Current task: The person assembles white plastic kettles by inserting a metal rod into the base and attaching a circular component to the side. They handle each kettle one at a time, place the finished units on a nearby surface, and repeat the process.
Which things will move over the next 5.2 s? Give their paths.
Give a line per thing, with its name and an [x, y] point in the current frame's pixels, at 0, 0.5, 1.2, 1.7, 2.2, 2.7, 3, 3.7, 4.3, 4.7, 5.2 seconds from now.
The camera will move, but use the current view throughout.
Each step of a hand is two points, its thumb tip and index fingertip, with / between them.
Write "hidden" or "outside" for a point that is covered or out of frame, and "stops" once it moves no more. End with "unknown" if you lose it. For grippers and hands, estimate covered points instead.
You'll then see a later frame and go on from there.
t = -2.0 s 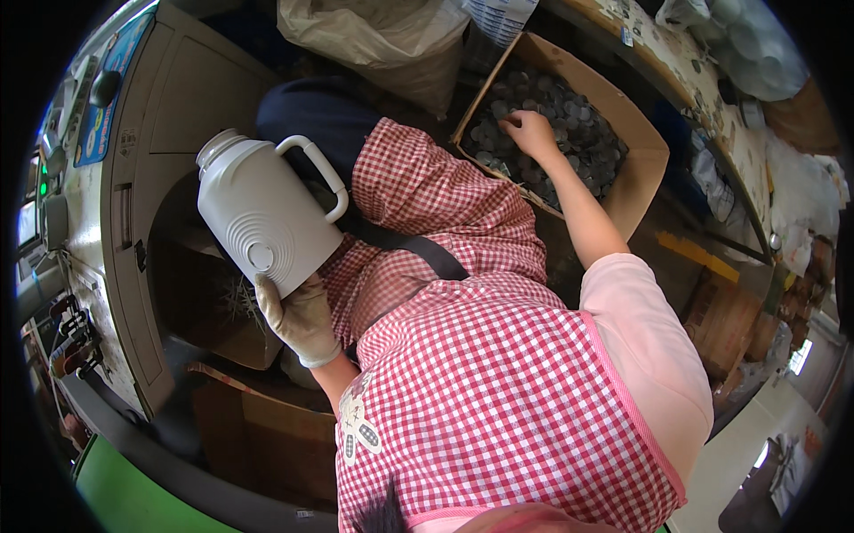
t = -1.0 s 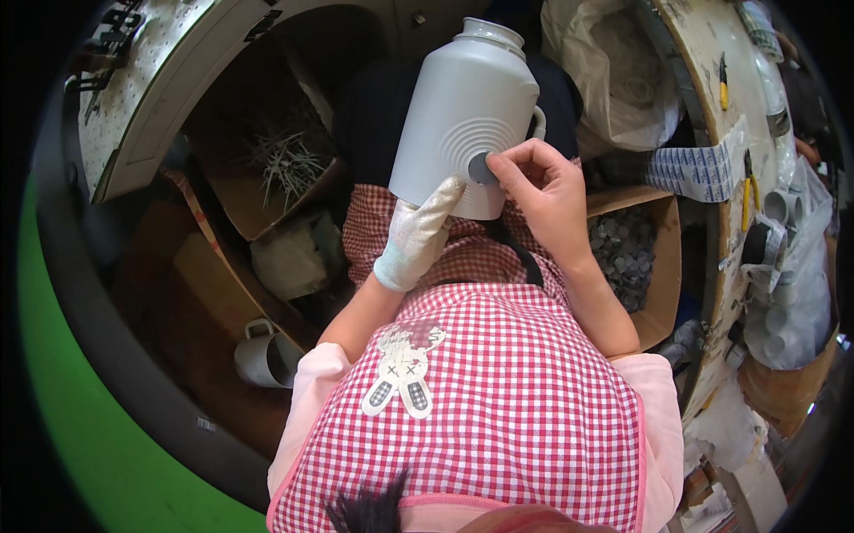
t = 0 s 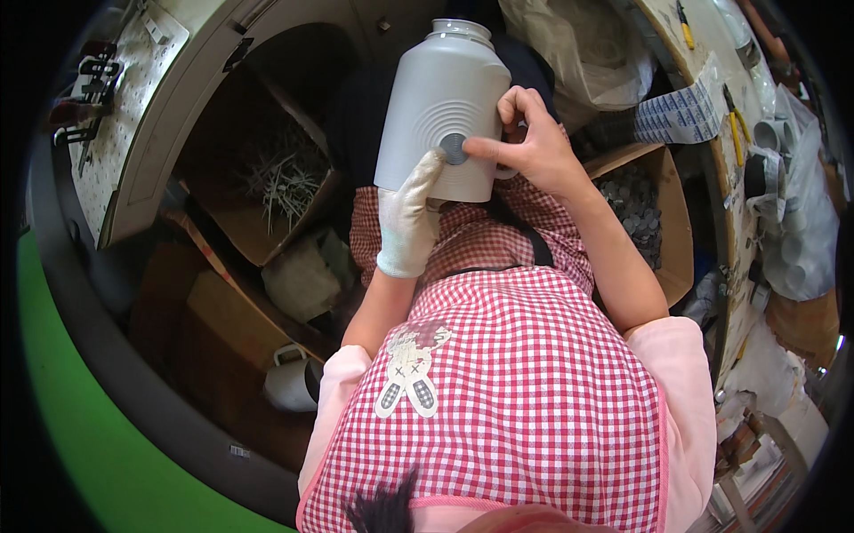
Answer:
white plastic kettle body: [444, 115] [450, 104] [433, 90] [403, 110] [402, 116] [406, 115] [436, 127] [351, 104] hidden hidden hidden
gray round disc: [454, 148] [431, 136] [404, 130] [417, 111] [420, 113] [416, 109] [410, 165] [389, 164] hidden hidden hidden
yellow-handled knife: [685, 25] [685, 25] [638, 12] hidden hidden hidden [569, 103] hidden hidden [670, 2] [670, 2]
left hand: [430, 158]/[438, 138] [441, 141]/[425, 115] [409, 163]/[393, 120] [398, 137]/[413, 119] [402, 139]/[410, 116] [408, 137]/[420, 123] [398, 170]/[398, 146] [313, 159]/[308, 128] unknown
right hand: [467, 150]/[510, 124] [474, 118]/[504, 103] outside [478, 142]/[433, 111] [488, 150]/[436, 112] [487, 143]/[441, 96] [570, 24]/[534, 24] outside outside [611, 26]/[606, 17] [583, 73]/[568, 53]

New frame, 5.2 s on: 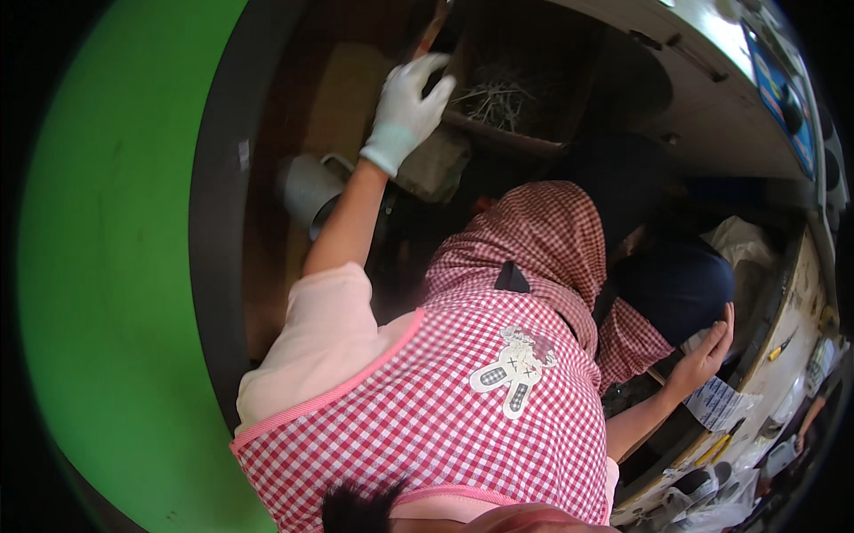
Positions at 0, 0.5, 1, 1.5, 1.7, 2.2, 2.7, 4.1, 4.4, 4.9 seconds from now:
white plastic kettle body: [312, 191] [313, 197] [753, 259] [752, 326] [741, 297] [694, 253] [640, 231] [689, 172] [717, 214] [737, 267]
yellow-handled knife: [779, 348] [779, 348] [779, 348] [779, 348] [778, 337] [682, 272] hidden [767, 379] stops
thin white plastic rod: hidden hidden [743, 123] [694, 196] [671, 211] [603, 260] [592, 301] hidden hidden hidden
left hand: [444, 79]/[436, 58] [327, 198]/[332, 166] [597, 254]/[666, 202] [686, 249]/[692, 221] [683, 266]/[687, 239] [610, 277]/[631, 230] [594, 290]/[605, 268] [660, 105]/outside [703, 204]/[640, 46] [641, 295]/[727, 190]
right hand: [724, 323]/[728, 304] [688, 269]/[685, 252] [712, 229]/[666, 173] [773, 328]/[764, 330] [773, 336]/[763, 354] [690, 297]/[704, 276] [629, 278]/[627, 305] [732, 313]/[737, 301] [697, 297]/[701, 291] [723, 323]/[725, 318]

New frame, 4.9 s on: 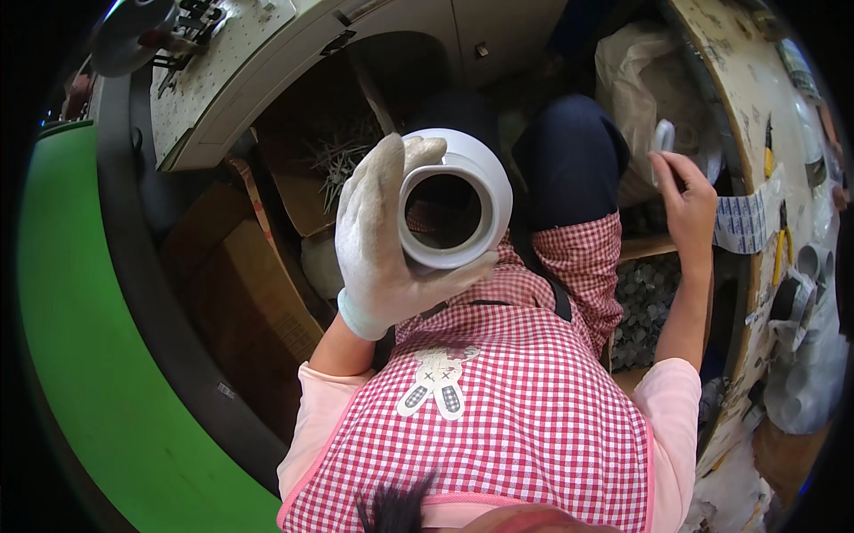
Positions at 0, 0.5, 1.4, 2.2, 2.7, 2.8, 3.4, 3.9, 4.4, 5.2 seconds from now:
white plastic kettle body: [133, 35] [133, 35] [133, 35] [142, 11] hidden hidden hidden hidden hidden hidden
white plastic kettle body: [447, 197] [442, 219] [497, 179] [511, 203] [532, 207] [535, 209] [538, 207] [530, 201] [498, 151] [497, 150]
white sealing ring: [663, 139] [461, 253] hidden hidden hidden hidden hidden hidden hidden hidden
left hand: [483, 255]/[391, 136] [495, 275]/[442, 188] [373, 184]/[416, 173] [464, 223]/[493, 192] [456, 222]/[493, 198] [458, 223]/[494, 200] [461, 224]/[497, 199] [452, 218]/[474, 194] [435, 211]/[449, 187] [433, 197]/[452, 177]
right hand: [655, 158]/[657, 148] [485, 285]/[462, 262] [630, 164]/[612, 148] outside unknown

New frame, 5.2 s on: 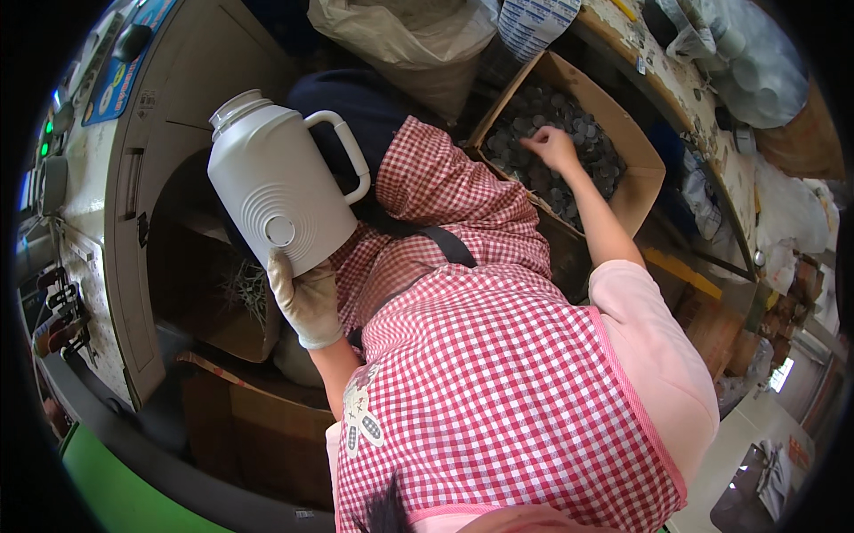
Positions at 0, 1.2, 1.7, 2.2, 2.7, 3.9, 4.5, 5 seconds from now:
white plastic kettle body: [280, 187] [280, 182] [279, 191] [276, 187] [272, 184] [256, 191] stops
gray round disc: hidden [308, 204] [312, 211] [294, 206] [285, 212] [264, 218] stops
yellow-handled knife: [623, 8] [623, 8] [623, 8] [623, 8] [623, 8] hidden [442, 225] hidden
left hand: [272, 265]/[273, 237] [310, 227]/[301, 207] [307, 222]/[294, 205] [301, 229]/[277, 207] [303, 237]/[279, 217] [292, 247]/[259, 220] [297, 243]/[254, 222] [281, 233]/[255, 218]
right hand: [521, 139]/[534, 143] [307, 203]/[325, 196] [305, 206]/[334, 200] [297, 205]/[320, 134] [300, 215]/[303, 144] [306, 212]/[263, 197] [311, 224]/[274, 210] [322, 226]/[273, 204]

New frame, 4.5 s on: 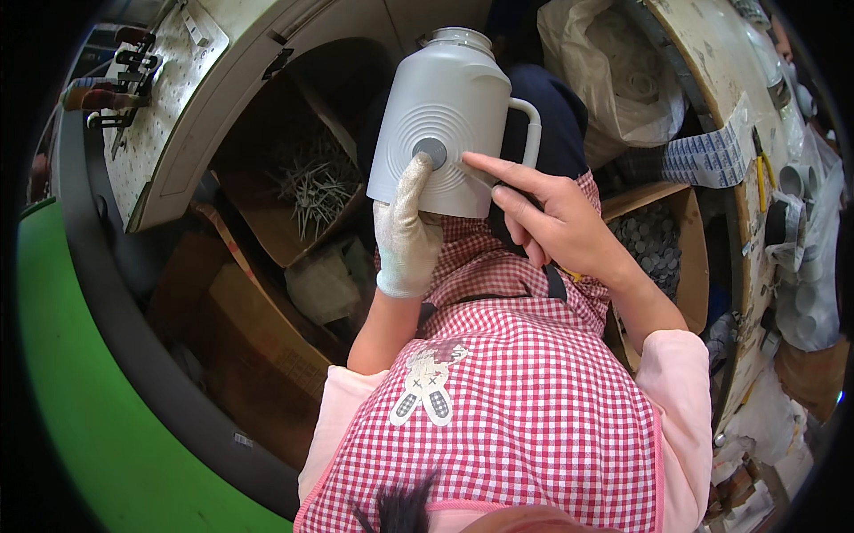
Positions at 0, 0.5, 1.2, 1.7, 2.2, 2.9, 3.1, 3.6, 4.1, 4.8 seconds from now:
white plastic kettle body: [440, 127] [441, 126] [448, 155] [452, 149] [457, 162] [446, 122] [237, 129] hidden [83, 109] hidden
gray round disc: [428, 153] [433, 156] [453, 159] [470, 150] [432, 191] [459, 186] [362, 169] hidden hidden hidden
yellow-handled knife: [572, 273] hidden hidden [619, 248] [607, 149] [635, 89] [719, 37] [729, 81] stops
left hand: [441, 197]/[430, 151] [441, 179]/[426, 146] [442, 184]/[450, 161] [467, 178]/[468, 158] [422, 202]/[430, 181] [401, 158]/[373, 126] [221, 208]/[189, 193] unknown
right hand: [497, 200]/[465, 158] [493, 206]/[466, 152] [496, 189]/[468, 158] [529, 200]/[478, 156] [611, 78]/[580, 71] [632, 3]/[587, 3] [695, 24]/[720, 38] [674, 33]/[677, 17] [656, 75]/[652, 61] [667, 131]/[660, 115]

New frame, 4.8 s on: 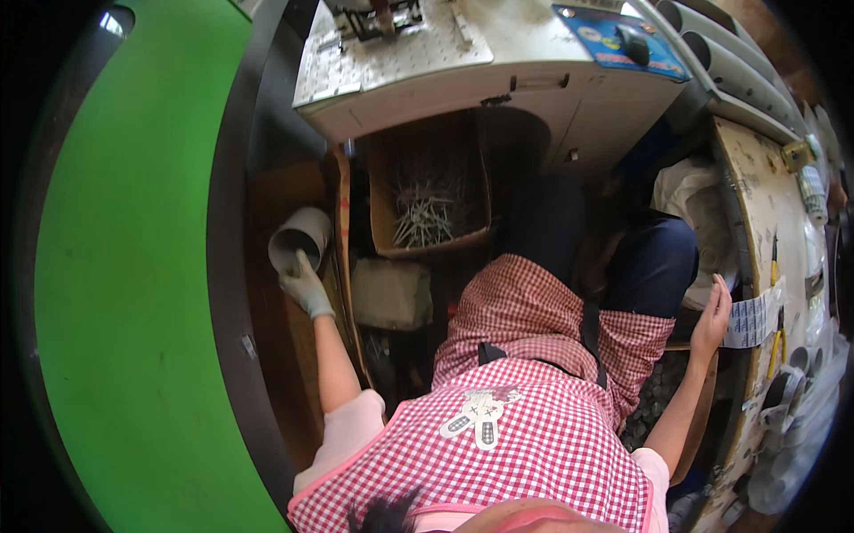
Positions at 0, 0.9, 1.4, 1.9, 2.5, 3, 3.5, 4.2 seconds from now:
white plastic kettle body: [300, 241] [613, 269] [596, 275] [538, 229] [513, 236] [519, 232] [447, 148] [550, 185]
yellow-handled knife: [774, 263] [774, 263] [775, 242] [673, 212] [634, 267] [588, 321] [704, 292] [774, 267]
thin white plastic rod: hidden [660, 190] [560, 216] [532, 256] [573, 305] [535, 328] hidden hidden
left hand: [299, 250]/[287, 266] [517, 281]/[513, 272] [580, 235]/[582, 229] [543, 266]/[539, 231] [560, 299]/[564, 278] [548, 307]/[536, 289] [442, 164]/[403, 130] [516, 172]/[455, 115]
right hand: [718, 287]/[716, 275] [646, 262]/[641, 219] [771, 243]/[772, 247] [690, 243]/[676, 231] [583, 261]/[595, 269] [557, 293]/[555, 321] [769, 247]/[766, 241] [683, 255]/[684, 251]

